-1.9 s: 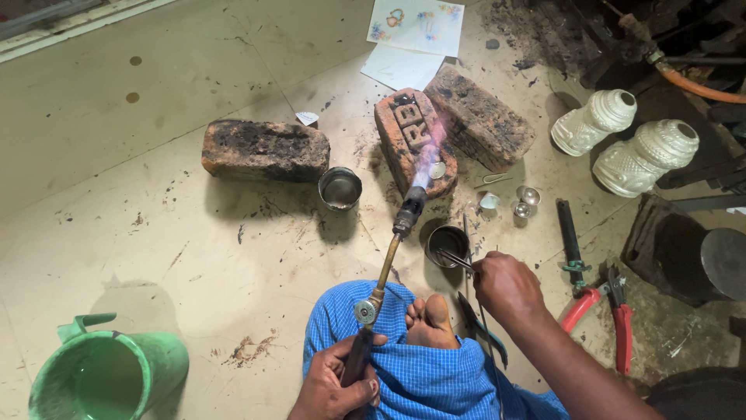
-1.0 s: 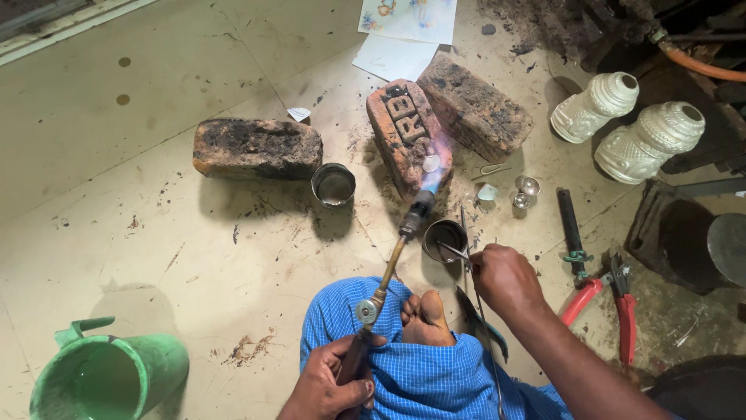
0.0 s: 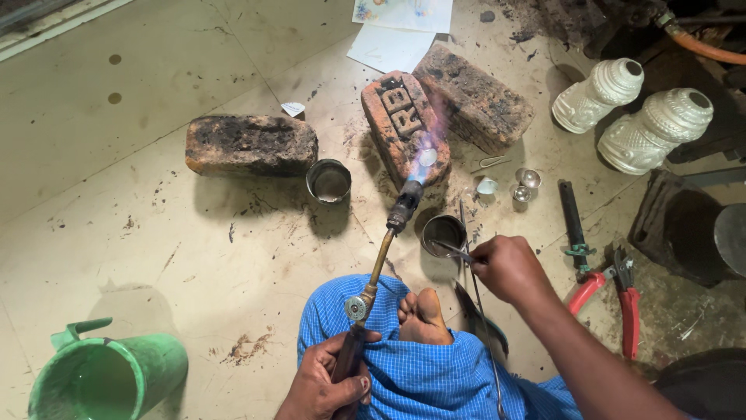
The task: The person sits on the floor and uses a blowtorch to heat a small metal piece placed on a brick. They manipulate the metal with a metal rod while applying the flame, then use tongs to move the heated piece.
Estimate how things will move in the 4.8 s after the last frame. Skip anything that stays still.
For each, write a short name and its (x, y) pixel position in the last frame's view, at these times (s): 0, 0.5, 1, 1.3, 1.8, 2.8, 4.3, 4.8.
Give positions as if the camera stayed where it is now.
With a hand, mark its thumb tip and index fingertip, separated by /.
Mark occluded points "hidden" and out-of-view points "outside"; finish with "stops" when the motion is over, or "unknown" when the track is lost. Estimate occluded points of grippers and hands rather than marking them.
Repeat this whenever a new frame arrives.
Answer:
brass blowtorch with brown handle: (366, 295) (365, 292) (364, 290) (364, 291) (364, 290) (364, 291) (373, 294) (349, 290)
metal tweezers: (457, 252) (535, 246) (513, 228) (515, 233) (518, 233) (509, 253) (460, 253) (470, 192)
right hand: (476, 264)/(472, 255) (549, 270)/(551, 256) (529, 247)/(530, 239) (527, 249)/(530, 240) (533, 253)/(532, 242) (526, 272)/(525, 263) (473, 268)/(471, 256) (487, 211)/(490, 198)

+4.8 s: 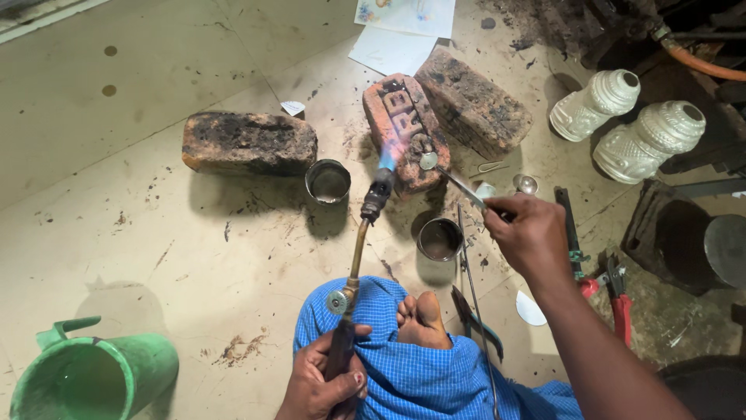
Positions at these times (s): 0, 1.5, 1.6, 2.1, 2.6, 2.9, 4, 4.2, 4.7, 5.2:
brass blowtorch with brown handle: (349, 292) (365, 294) (364, 294) (362, 292) (359, 292) (360, 292) (422, 265) (428, 268) (424, 272) (418, 274)
metal tweezers: (471, 195) (466, 250) (465, 250) (481, 243) (456, 180) (454, 179) (581, 336) (585, 349) (550, 391) (550, 391)
left hand: (363, 371)/(366, 329) (367, 379)/(376, 338) (368, 379)/(375, 337) (367, 377)/(375, 335) (365, 376)/(372, 334) (365, 377)/(372, 334) (419, 359)/(418, 310) (424, 364)/(423, 322) (419, 371)/(418, 329) (412, 375)/(411, 328)
right hand: (488, 215)/(490, 202) (483, 267)/(476, 262) (483, 266)/(475, 259) (498, 256)/(497, 245) (474, 195)/(475, 186) (472, 195)/(473, 187) (523, 326)/(529, 302) (519, 328)/(521, 307) (499, 337)/(502, 318) (486, 340)/(487, 326)

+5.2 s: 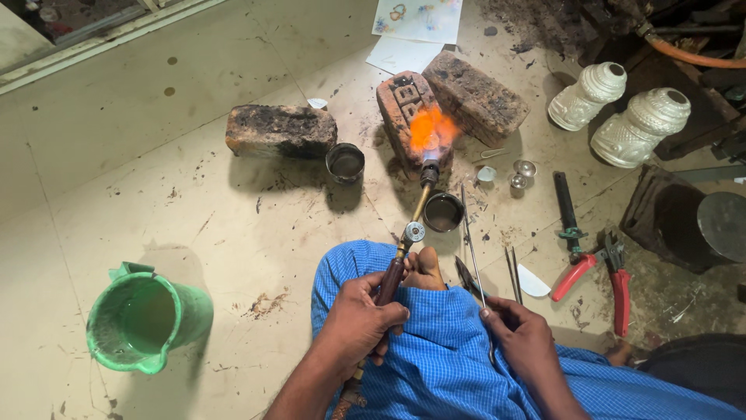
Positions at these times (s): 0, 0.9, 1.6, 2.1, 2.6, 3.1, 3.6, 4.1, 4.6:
brass blowtorch with brown handle: (414, 232) (415, 235) (407, 234) (406, 234) (404, 236) (404, 236) (403, 237) stops
long thin metal rod: (476, 268) (535, 243) (551, 248) (556, 270) (552, 272) (565, 231) (549, 219) (513, 203) (511, 201)
left hand: (406, 314)/(408, 282) (406, 316)/(409, 290) (398, 317)/(401, 289) (398, 317)/(402, 288) (396, 319)/(398, 291) (396, 319)/(398, 284) (397, 321)/(399, 295) (397, 324)/(399, 300) (393, 325)/(395, 302)
right hand: (484, 313)/(486, 303) (585, 325)/(585, 314) (627, 318)/(622, 302) (626, 324)/(626, 306) (625, 323)/(627, 307) (651, 318)/(654, 311) (626, 309)/(626, 294) (583, 280)/(590, 261) (571, 270)/(580, 255)

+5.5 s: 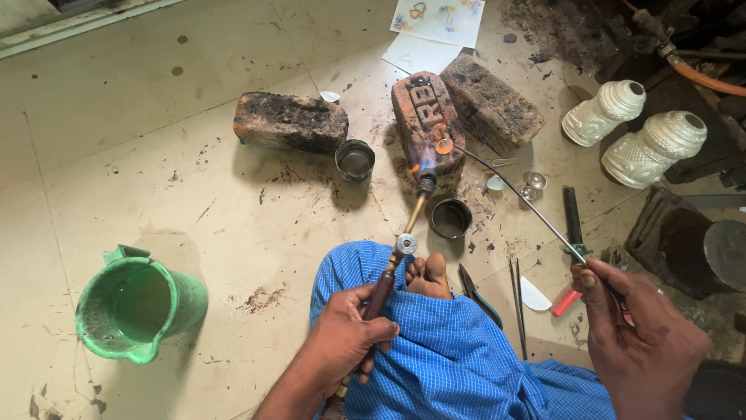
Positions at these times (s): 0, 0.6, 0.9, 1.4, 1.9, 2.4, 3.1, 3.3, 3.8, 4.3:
brass blowtorch with brown handle: (406, 244) (404, 241) (418, 246) (383, 232) (411, 243) stops
long thin metal rod: (530, 207) (523, 205) (521, 205) (517, 203) (513, 202) (507, 199) (505, 198) (506, 197) (507, 195) (525, 202)
left hand: (397, 328)/(397, 307) (395, 327)/(397, 300) (405, 332)/(408, 291) (381, 317)/(376, 282) (397, 327)/(402, 290) (397, 327)/(402, 292) (395, 329)/(397, 292) (396, 325)/(400, 301) (394, 329)/(400, 293) (400, 329)/(399, 309)
right hand: (585, 274)/(595, 264) (574, 270)/(580, 254) (568, 264)/(575, 248) (567, 265)/(572, 250) (562, 262)/(566, 246) (548, 255)/(556, 245) (548, 255)/(552, 242) (548, 255)/(553, 241) (550, 254)/(555, 240) (573, 273)/(582, 259)

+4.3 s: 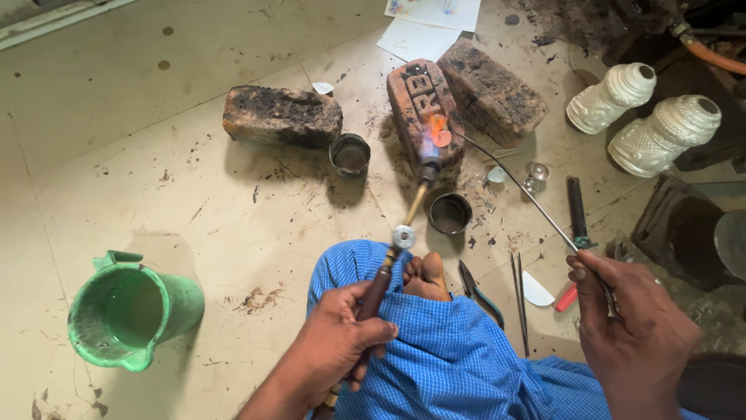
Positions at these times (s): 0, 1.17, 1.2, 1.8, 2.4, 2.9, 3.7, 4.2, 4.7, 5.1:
brass blowtorch with brown handle: (403, 237) (403, 234) (403, 235) (404, 241) (410, 241) (403, 234) (420, 245) (406, 236) stops
long thin metal rod: (527, 195) (504, 190) (504, 190) (506, 191) (506, 189) (505, 190) (505, 190) (503, 193) stops
right hand: (577, 269)/(587, 255) (544, 249)/(546, 235) (544, 249)/(545, 235) (542, 249)/(546, 239) (544, 252)/(548, 239) (543, 250)/(548, 239) (542, 251)/(546, 238) (541, 252)/(544, 241) (538, 253)/(540, 242) (533, 250)/(535, 236)

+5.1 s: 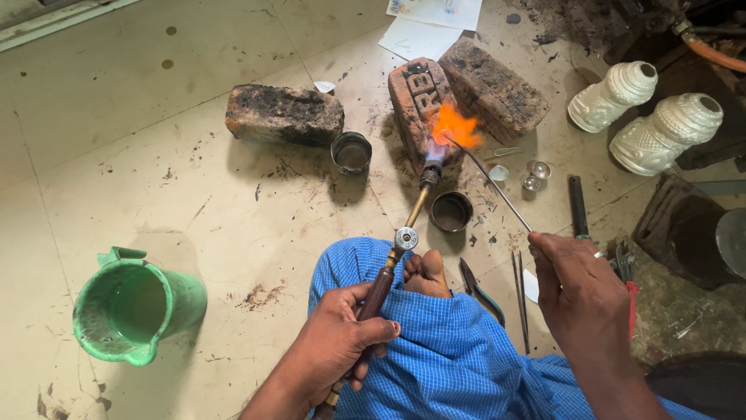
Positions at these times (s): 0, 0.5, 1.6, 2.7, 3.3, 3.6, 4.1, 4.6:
brass blowtorch with brown handle: (406, 238) (401, 240) (402, 239) (400, 241) (399, 240) (398, 240) (374, 240) (398, 236)
long thin metal rod: (499, 191) (495, 193) (488, 198) (486, 201) (486, 197) (491, 200) stops
left hand: (397, 325)/(396, 312) (394, 328)/(390, 320) (394, 326)/(394, 309) (393, 330)/(399, 294) (390, 329)/(395, 302) (389, 329)/(392, 302) (374, 328)/(374, 307) (390, 325)/(393, 302)
right hand: (533, 249)/(535, 235) (530, 252)/(531, 240) (523, 266)/(523, 251) (521, 271)/(518, 251) (520, 267)/(517, 249) (528, 273)/(523, 255) stops

